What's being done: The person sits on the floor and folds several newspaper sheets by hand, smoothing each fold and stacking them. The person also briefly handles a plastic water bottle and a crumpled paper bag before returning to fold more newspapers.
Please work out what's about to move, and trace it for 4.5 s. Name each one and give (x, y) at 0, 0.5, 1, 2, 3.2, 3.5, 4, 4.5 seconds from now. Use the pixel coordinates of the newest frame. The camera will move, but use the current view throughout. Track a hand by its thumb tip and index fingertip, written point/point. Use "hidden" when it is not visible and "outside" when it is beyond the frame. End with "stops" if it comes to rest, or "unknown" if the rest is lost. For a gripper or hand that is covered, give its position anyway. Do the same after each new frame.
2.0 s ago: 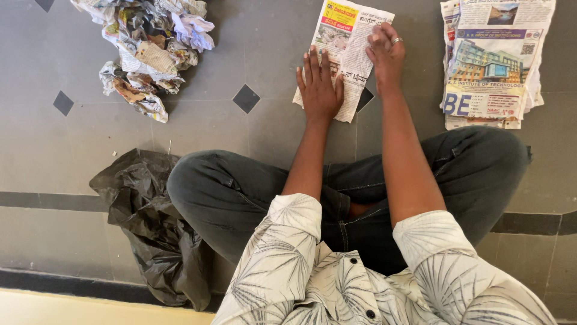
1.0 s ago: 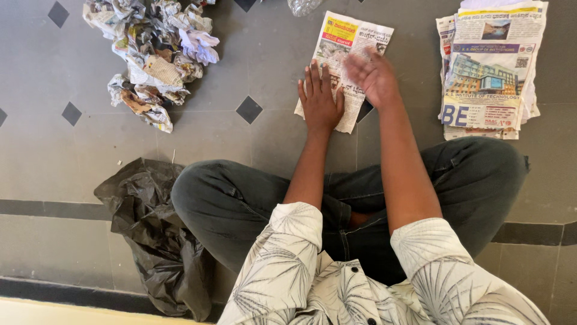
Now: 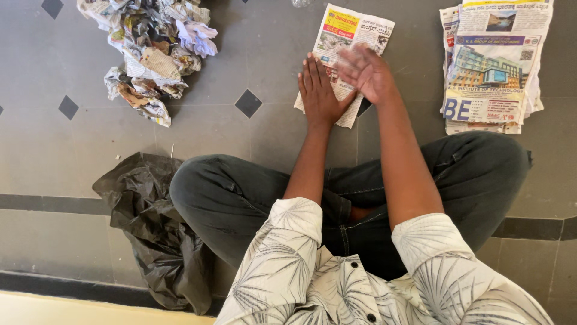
folded newspaper with building ad: (496, 61) (496, 61) (496, 61) (496, 61) (496, 61) (496, 61) (496, 61) (456, 64)
left hand: (356, 89)/(314, 59) (359, 90)/(315, 58) (359, 89)/(314, 58) (358, 88)/(325, 54) (344, 83)/(316, 57) (344, 83)/(314, 58) (339, 79)/(314, 56) (335, 78)/(320, 56)
right hand: (367, 50)/(355, 47) (369, 47)/(356, 49) (387, 51)/(400, 43) (368, 61)/(375, 65) (348, 67)/(355, 42) (345, 69)/(363, 38) (344, 70)/(362, 39) (402, 39)/(426, 17)

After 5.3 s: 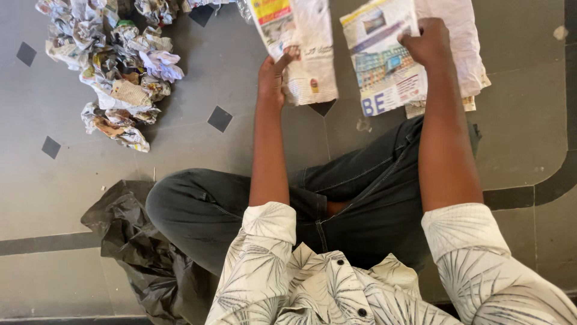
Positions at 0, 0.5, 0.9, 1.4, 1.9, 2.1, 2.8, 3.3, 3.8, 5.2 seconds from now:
folded newspaper with yellow and red ad: (298, 41) (343, 45) (382, 45) (435, 58) (429, 55) (432, 57) (425, 55) hidden hidden hidden
stack of flattened papers: (453, 52) (453, 52) (453, 52) (436, 69) (431, 66) (433, 68) (424, 64) (409, 53) (422, 69) (429, 64)
newspaper sheet with green ad: hidden hidden hidden hidden hidden hidden hidden hidden (416, 70) (427, 65)
left hand: (293, 55)/(290, 49) (332, 57)/(326, 51) (358, 52)/(346, 44) (420, 52)/(406, 49) (414, 60)/(393, 63) (412, 61)/(402, 64) (396, 50)/(394, 53) (451, 45)/(445, 21) (407, 74)/(385, 55) (395, 85)/(394, 80)
right hand: (400, 39)/(409, 33) (377, 23)/(371, 21) (399, 34)/(404, 22) (467, 42)/(479, 25) (442, 48)/(471, 37) (444, 48)/(464, 49) (447, 34)/(454, 28) (435, 40)/(445, 29) (439, 41)/(453, 24) (399, 58)/(438, 44)

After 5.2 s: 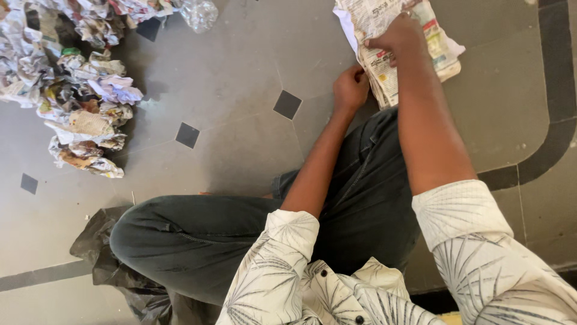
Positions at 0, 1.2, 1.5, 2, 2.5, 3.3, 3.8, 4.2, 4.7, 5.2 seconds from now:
stack of flattened papers: (398, 47) (400, 41) (403, 35) (403, 33) (397, 34) stops
newspaper sheet with green ad: (401, 43) (400, 43) (401, 38) (397, 34) (388, 35) (388, 35) (379, 39) (352, 57) (290, 84) (395, 39)
left hand: (366, 74)/(365, 68) (371, 63)/(362, 23) (374, 64)/(366, 20) (376, 61)/(368, 17) (301, 86)/(296, 50) (230, 120)/(214, 94) (229, 117)/(211, 94) (230, 117)/(212, 94) (243, 119)/(232, 99) (382, 70)/(380, 34)
right hand: (366, 44)/(407, 21) (374, 43)/(392, 17) (397, 60)/(413, 16) (406, 63)/(432, 20) (481, 15)/outside (395, 11)/(394, 12) (376, 24)/(378, 26) (370, 34)/(383, 20) (347, 72)/(354, 55) (494, 4)/outside

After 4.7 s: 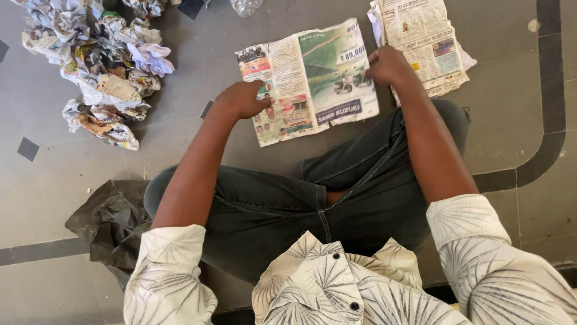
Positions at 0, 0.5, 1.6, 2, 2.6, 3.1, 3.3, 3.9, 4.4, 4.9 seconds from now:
newspaper sheet with green ad: (308, 83) (410, 53) (395, 67) (387, 69) (390, 68) (395, 68) (394, 80) (374, 95) (377, 86) (373, 77)
left hand: (271, 101)/(261, 82) (403, 72)/(406, 39) (405, 83)/(400, 43) (406, 85)/(394, 44) (404, 85)/(393, 44) (424, 46)/(444, 7) (426, 39)/(444, 21) (392, 60)/(395, 46) (381, 40)/(385, 27) (373, 20)/(370, 11)
right hand: (367, 74)/(373, 61) (502, 29)/(503, 22) (433, 38)/(440, 45) (420, 49)/(448, 49) (430, 43)/(433, 49) (429, 45)/(438, 38) (430, 49)/(435, 31) (423, 71)/(426, 69) (423, 67)/(423, 63) (439, 64)/(437, 59)

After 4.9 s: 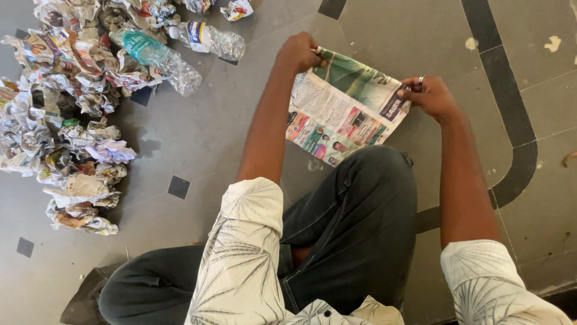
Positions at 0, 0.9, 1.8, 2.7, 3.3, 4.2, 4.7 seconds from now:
stack of flattened papers: (369, 75) (369, 75) (369, 75) (361, 76) (372, 68) (376, 62) (371, 70)
newspaper sheet with green ad: (344, 107) (354, 105) (357, 89) (369, 85) (385, 76) (396, 73) (386, 78)
left hand: (323, 63)/(319, 54) (364, 96)/(363, 61) (345, 101)/(328, 90) (344, 74)/(313, 83) (370, 68)/(323, 76) (353, 59)/(358, 60) (352, 66)/(354, 60)
right hand: (399, 93)/(397, 87) (367, 95)/(377, 65) (388, 94)/(433, 69) (395, 63)/(403, 61) (417, 66)/(417, 62) (438, 57)/(441, 57) (423, 61)/(427, 60)

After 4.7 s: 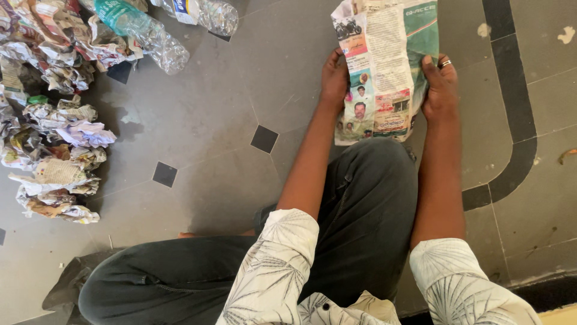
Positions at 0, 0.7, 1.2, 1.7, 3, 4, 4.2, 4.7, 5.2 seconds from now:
stack of flattened papers: (385, 70) (393, 61) (399, 63) (400, 63) (385, 66) stops
newspaper sheet with green ad: (386, 72) (394, 63) (401, 64) (401, 65) (385, 80) stops
plastic bottle with teal label: (140, 30) (140, 30) (140, 30) (140, 30) (140, 30) (140, 30) (140, 30) (146, 24) (194, 99)
left hand: (350, 57)/(352, 51) (346, 65)/(353, 72) (347, 52)/(348, 57) (366, 37)/(374, 49) (384, 84)/(371, 44) (270, 86)/(262, 72) (223, 58)/(208, 51) (194, 40)/(180, 62) (202, 144)/(177, 120)
right hand: (426, 58)/(429, 56) (430, 60)/(436, 53) (433, 59)/(442, 53) (432, 59)/(440, 51) (405, 69)/(417, 39) (374, 121)/(378, 103) (305, 154)/(312, 141) (311, 147)/(315, 139) (308, 139)/(297, 128)

